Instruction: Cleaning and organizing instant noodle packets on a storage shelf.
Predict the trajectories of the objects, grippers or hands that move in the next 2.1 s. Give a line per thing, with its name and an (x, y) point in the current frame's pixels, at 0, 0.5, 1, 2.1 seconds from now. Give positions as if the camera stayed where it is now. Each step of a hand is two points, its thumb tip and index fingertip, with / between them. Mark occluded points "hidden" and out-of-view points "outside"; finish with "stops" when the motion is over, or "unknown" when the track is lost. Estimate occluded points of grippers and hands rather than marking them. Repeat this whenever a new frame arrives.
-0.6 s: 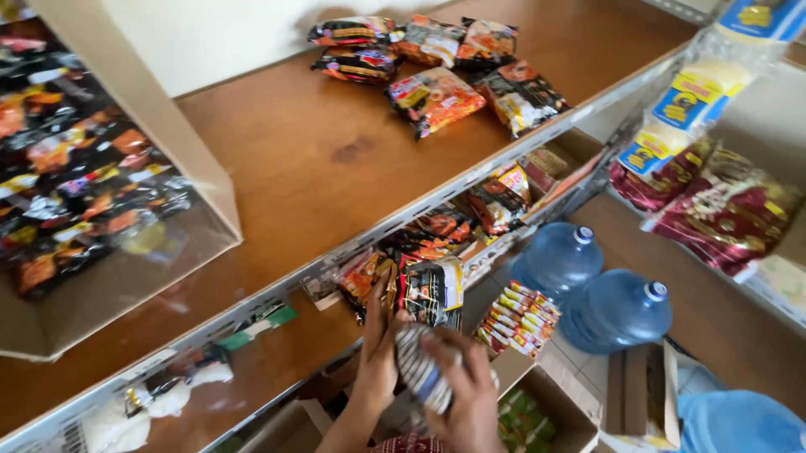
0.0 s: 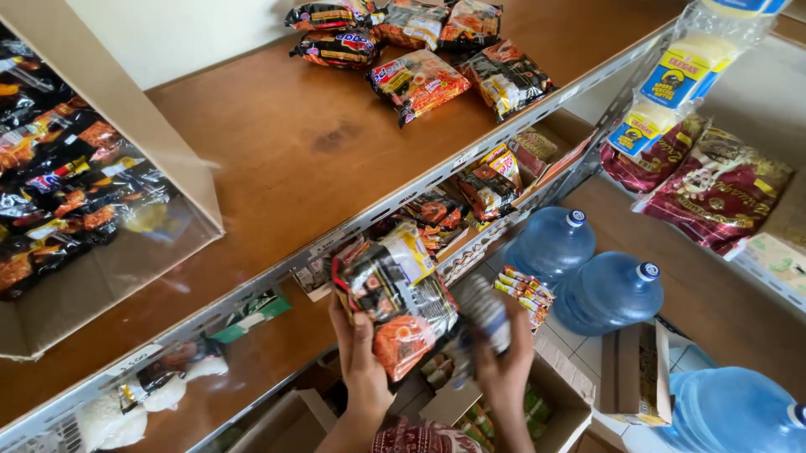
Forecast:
black and orange instant noodle packet: (394, 303) (441, 304) (415, 327) (411, 345)
striped grey cleaning cloth: (482, 315) (474, 369) (447, 346) (473, 319)
left hand: (358, 313)/(346, 277) (386, 303)/(377, 269) (396, 307)/(433, 307) (379, 312)/(420, 311)
right hand: (471, 340)/(483, 304) (468, 349)/(482, 321) (442, 367)/(436, 331) (452, 335)/(474, 291)

